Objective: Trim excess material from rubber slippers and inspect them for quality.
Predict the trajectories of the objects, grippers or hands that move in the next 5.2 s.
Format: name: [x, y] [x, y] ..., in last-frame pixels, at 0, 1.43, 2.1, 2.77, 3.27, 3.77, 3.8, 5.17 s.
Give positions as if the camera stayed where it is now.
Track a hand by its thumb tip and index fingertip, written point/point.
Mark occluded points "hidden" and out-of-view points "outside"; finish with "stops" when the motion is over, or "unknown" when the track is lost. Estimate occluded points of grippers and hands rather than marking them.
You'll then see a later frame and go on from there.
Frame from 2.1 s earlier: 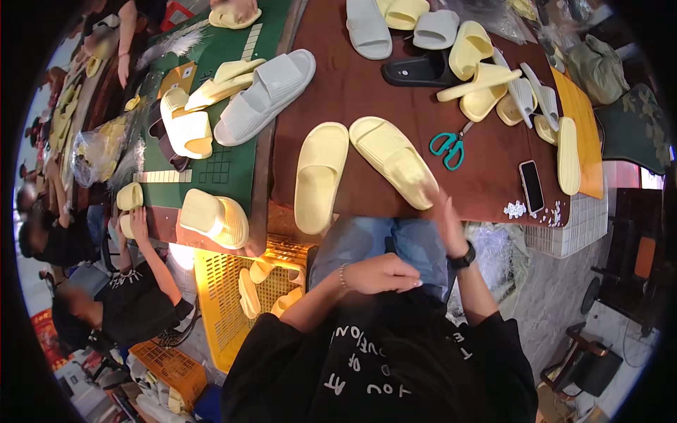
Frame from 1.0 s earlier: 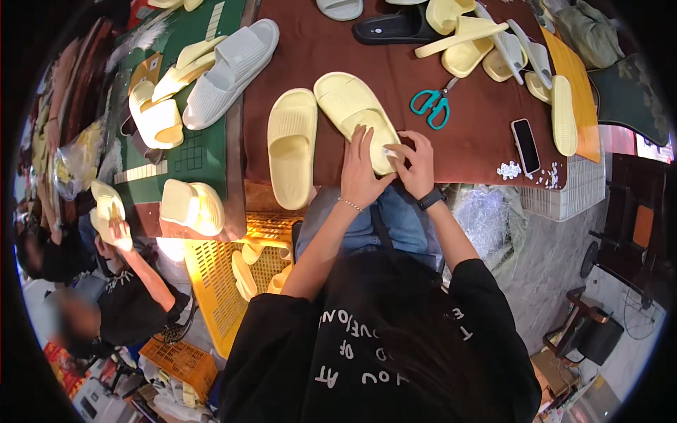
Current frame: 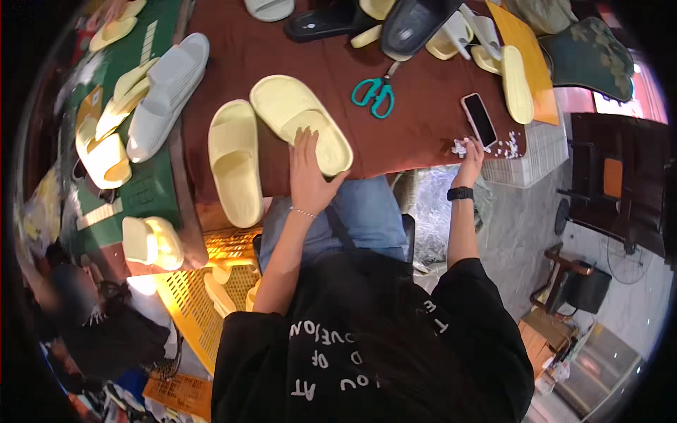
pale yellow slipper: [235, 162] [234, 152] [217, 143] [240, 160] [259, 163] [265, 173] [266, 171] [148, 196]
pale yellow slipper: [301, 123] [308, 122] [308, 122] [308, 122] [299, 51] [253, 123] [255, 123] [122, 168]
black slipper: [418, 23] [418, 23] [418, 23] [418, 23] [418, 23] [418, 23] [418, 23] [394, 45]
left hand: [345, 169]/[316, 132] [278, 168]/[256, 150] [206, 155]/[173, 149] [245, 196]/[200, 172] [283, 204]/[230, 178] [292, 194]/[239, 176] [292, 194]/[240, 177] [340, 54]/[368, 17]
right hand: [468, 141]/[462, 140] [468, 113]/[488, 109] [466, 115]/[486, 109] [409, 93]/[421, 61] [294, 55]/[327, 7] [240, 143]/[242, 98] [240, 144]/[244, 97] [459, 117]/[479, 108]

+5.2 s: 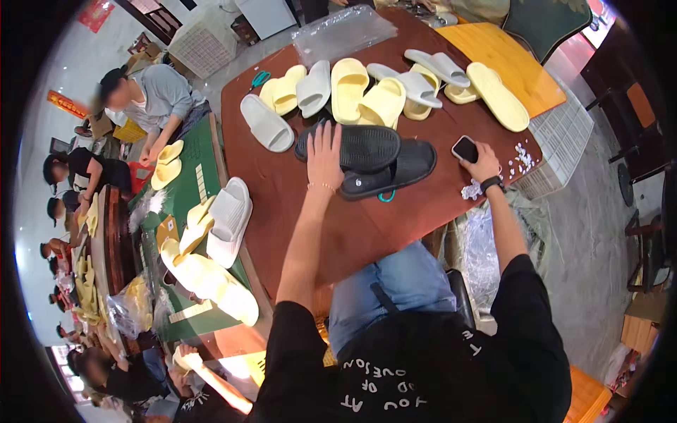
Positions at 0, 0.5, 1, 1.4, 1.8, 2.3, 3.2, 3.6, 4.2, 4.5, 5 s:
teal-handled scissors: [386, 195] [386, 195] [377, 181] [406, 195] [333, 259] [350, 183] stops
black slipper: [354, 147] [328, 175] [284, 253] [269, 236] [279, 256] stops
black slipper: [391, 171] [391, 171] [391, 171] [391, 171] [391, 171] [391, 171] [391, 171] [391, 171] [327, 220] [330, 224] [337, 219]
left hand: [336, 163]/[337, 127] [330, 206]/[299, 173] [256, 274]/[265, 260] [304, 245]/[294, 229] [298, 235]/[296, 234] [317, 258]/[315, 259] [278, 290]/[277, 292] [346, 307]/[343, 301] [327, 257]/[307, 245] [346, 263]/[321, 255] [364, 268]/[338, 245]
right hand: [462, 161]/[476, 141] [460, 160]/[477, 140] [379, 194]/[391, 181] [410, 205]/[410, 202] [332, 249]/[324, 265] [352, 187]/[350, 189] [349, 271]/[340, 253] [364, 303]/[357, 304] [487, 265]/[490, 247] [385, 258]/[379, 242] [368, 254]/[358, 244]

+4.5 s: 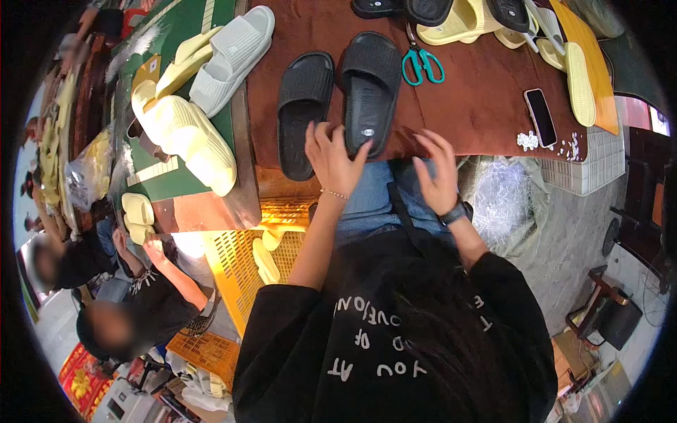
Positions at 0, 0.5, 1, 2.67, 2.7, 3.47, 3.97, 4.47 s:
black slipper: [304, 113] [304, 113] [304, 113] [306, 114] [317, 113] [335, 125] [330, 126] [261, 99]
black slipper: [370, 93] [375, 91] [374, 93] [372, 92] [382, 92] [423, 121] [412, 135] [300, 95]
left hand: [367, 147]/[342, 127] [385, 161]/[368, 122] [383, 161]/[368, 122] [292, 159]/[294, 174] [306, 160]/[306, 175] [409, 149]/[414, 160] [398, 154]/[405, 157] [319, 119]/[325, 112]
right hand: [421, 159]/[423, 139] [398, 146]/[392, 130] [388, 133]/[392, 124] [372, 82]/[379, 41] [374, 82]/[378, 40] [446, 132]/[489, 108] [429, 144]/[465, 113] [354, 143]/[387, 90]

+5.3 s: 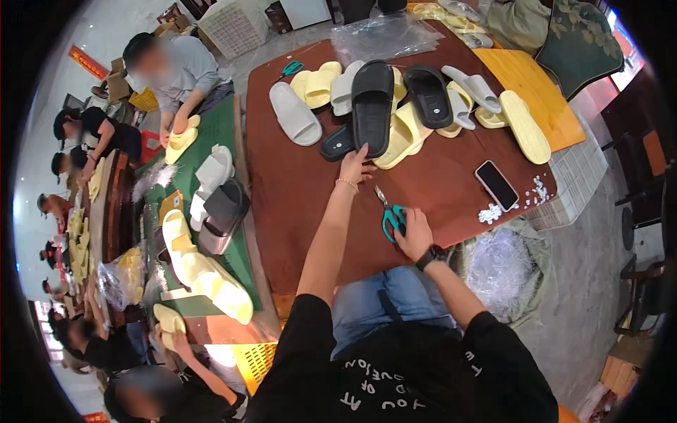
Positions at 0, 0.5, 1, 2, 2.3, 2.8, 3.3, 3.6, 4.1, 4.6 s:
teal-handled scissors: [391, 216] [420, 275] [370, 301] [372, 207] [381, 204] stops
black slipper: [371, 108] [321, 196] [277, 246] [289, 259] stops
black slipper: [427, 95] [394, 166] [342, 248] [342, 248] [342, 248] [352, 245] [345, 244] stops
left hand: [366, 147]/[364, 152] [328, 250]/[323, 248] [307, 247]/[291, 234] [390, 328]/[392, 332] [387, 298]/[394, 303] [356, 280]/[340, 274] [353, 277]/[336, 266] stops
right hand: [398, 230]/[405, 212] [414, 285]/[422, 272] [362, 308]/[360, 300] [377, 211]/[374, 211] [397, 277]/[376, 283] [506, 268]/[514, 262] [375, 278]/[364, 270] [373, 279]/[368, 272] [367, 275]/[365, 267] [437, 252]/[433, 251]

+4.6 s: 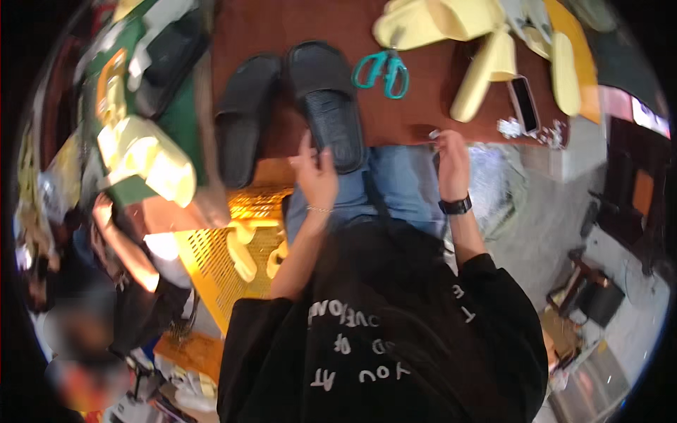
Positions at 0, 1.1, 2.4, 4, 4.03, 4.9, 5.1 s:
teal-handled scissors: [383, 70] [383, 70] [383, 70] [406, 202] [408, 204] [336, 134] [334, 118]
black slipper: [245, 119] [245, 119] [313, 79] [134, 110] stops
black slipper: [326, 106] [336, 122] [325, 127] [118, 106] stops
pale yellow slipper: [436, 19] [436, 19] [436, 19] [433, 50] [421, 54] [261, 103] [261, 103]
pale yellow slipper: [482, 72] [482, 72] [482, 72] [482, 72] [476, 70] [351, 70] [351, 70]
left hand: [325, 150]/[306, 133] [307, 169]/[298, 149] [326, 155]/[329, 151] [396, 84]/[386, 83] [385, 92]/[377, 93] [302, 101]/[300, 98] [303, 117]/[301, 120]
right hand: [447, 145]/[441, 142] [428, 137]/[432, 128] [336, 158]/[335, 172] [394, 212]/[406, 187] [395, 215]/[408, 188] [330, 122]/[324, 124] [328, 107]/[327, 111]

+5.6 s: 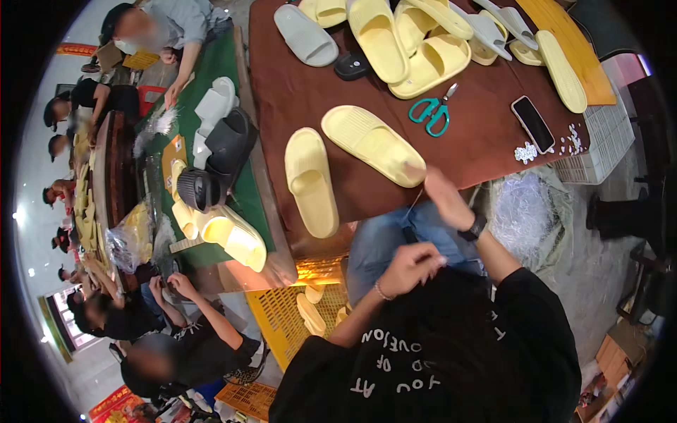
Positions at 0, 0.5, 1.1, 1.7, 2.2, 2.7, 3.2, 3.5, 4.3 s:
pale yellow slipper: [373, 145] [382, 144] [386, 149] stops
left hand: [438, 257]/[435, 263] [378, 159]/[359, 152] [376, 154]/[360, 144] stops
right hand: [425, 180]/[417, 168] [538, 221]/[541, 225] [414, 191]/[409, 179] [410, 192]/[407, 183] [406, 188]/[404, 179] stops

